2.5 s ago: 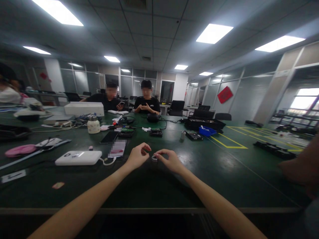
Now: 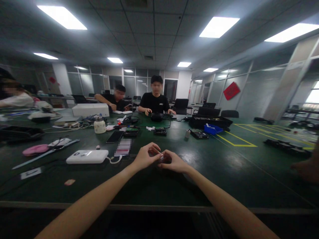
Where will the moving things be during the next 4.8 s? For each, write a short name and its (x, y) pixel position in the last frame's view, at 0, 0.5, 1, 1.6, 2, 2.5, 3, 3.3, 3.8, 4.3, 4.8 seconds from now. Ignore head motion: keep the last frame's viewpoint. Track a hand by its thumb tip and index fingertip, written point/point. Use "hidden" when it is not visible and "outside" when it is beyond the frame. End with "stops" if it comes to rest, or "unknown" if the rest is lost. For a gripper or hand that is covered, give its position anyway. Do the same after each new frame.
left hand: (163, 156)/(160, 150) (162, 160)/(159, 146) (162, 160)/(160, 147) (162, 156)/(159, 146) (162, 153)/(159, 147) (153, 148)/(150, 146) (162, 155)/(159, 150) (162, 160)/(159, 148) stops
right hand: (159, 166)/(160, 157) (159, 151)/(159, 153) (168, 146)/(166, 147) (159, 155)/(160, 157) (159, 166)/(158, 160) (159, 167)/(159, 160) (159, 166)/(159, 160) (161, 153)/(160, 151) (163, 147)/(162, 148) (166, 147)/(165, 148) (161, 152)/(159, 153)

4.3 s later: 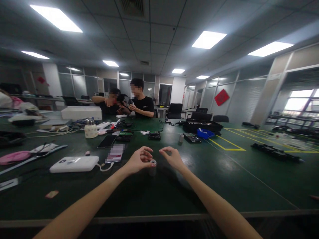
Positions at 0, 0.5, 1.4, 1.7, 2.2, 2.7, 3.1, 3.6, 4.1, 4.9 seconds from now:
left hand: (155, 166)/(152, 152) (154, 167)/(152, 153) (155, 163)/(152, 152) (156, 163)/(152, 153) (143, 154)/(142, 150) (154, 160)/(152, 151) (155, 162)/(153, 153) (152, 163)/(152, 152) (154, 171)/(155, 155) (153, 171)/(155, 155)
right hand: (160, 152)/(159, 153) (155, 157)/(153, 158) (158, 166)/(154, 164) (153, 172)/(154, 161) (152, 170)/(155, 155) (152, 170)/(154, 157) (152, 171)/(153, 157) (152, 160)/(152, 161) (162, 156)/(162, 155) (153, 159)/(152, 160)

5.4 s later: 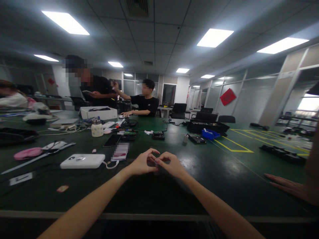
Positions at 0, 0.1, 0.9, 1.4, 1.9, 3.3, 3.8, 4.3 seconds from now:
left hand: (158, 171)/(160, 154) (158, 172)/(161, 155) (153, 149)/(149, 145) (153, 152)/(150, 148) (159, 158)/(156, 151) (158, 171)/(159, 154) stops
right hand: (157, 160)/(157, 162) (156, 160)/(157, 162) (155, 165)/(155, 163) (155, 165)/(155, 162) (155, 167)/(155, 163) (166, 149)/(165, 150) (165, 151)/(164, 152) (157, 160)/(157, 159)

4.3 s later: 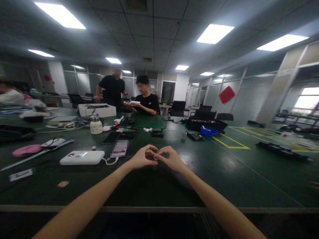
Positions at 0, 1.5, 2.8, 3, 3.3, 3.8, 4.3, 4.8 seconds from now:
left hand: (158, 166)/(157, 151) (150, 149)/(147, 144) (159, 163)/(157, 147) (159, 163)/(157, 148) (159, 163)/(157, 148) (160, 163)/(157, 150) (160, 163)/(157, 150) (157, 160)/(155, 147)
right hand: (156, 156)/(156, 155) (154, 168)/(156, 161) (156, 156)/(156, 156) (156, 157)/(156, 157) (164, 147)/(162, 147) (159, 153)/(157, 152) (156, 156)/(155, 156) (157, 155)/(156, 156)

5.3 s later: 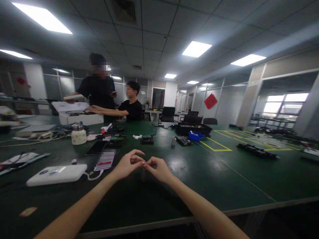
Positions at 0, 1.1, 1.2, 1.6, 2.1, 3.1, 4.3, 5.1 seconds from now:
left hand: (145, 163)/(143, 156) (136, 157)/(132, 155) (134, 159)/(131, 158) (146, 164)/(142, 156) (147, 166)/(144, 158) (146, 171)/(143, 157) (145, 174)/(145, 157) (147, 165)/(145, 157)
right hand: (144, 165)/(145, 167) (144, 172)/(144, 168) (144, 172)/(144, 168) (144, 172)/(145, 168) (144, 172)/(146, 168) (144, 165)/(144, 163) (144, 165)/(142, 166) (143, 173)/(144, 166)

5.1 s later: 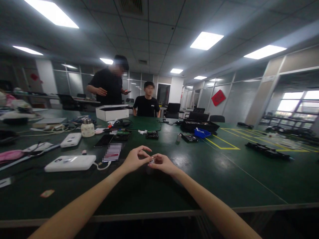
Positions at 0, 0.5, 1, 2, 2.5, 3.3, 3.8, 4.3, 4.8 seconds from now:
left hand: (153, 159)/(151, 151) (141, 152)/(140, 148) (152, 155)/(150, 148) (151, 166)/(151, 150) (152, 167)/(151, 151) (152, 166)/(151, 151) (152, 165)/(151, 150) (153, 155)/(150, 148) (141, 152)/(140, 149)
right hand: (149, 166)/(150, 159) (149, 166)/(149, 160) (149, 165)/(148, 161) (151, 158)/(150, 156) (159, 151)/(159, 151) (151, 157)/(150, 156) (150, 157)/(152, 161) (149, 171)/(151, 163) (149, 170)/(153, 163)

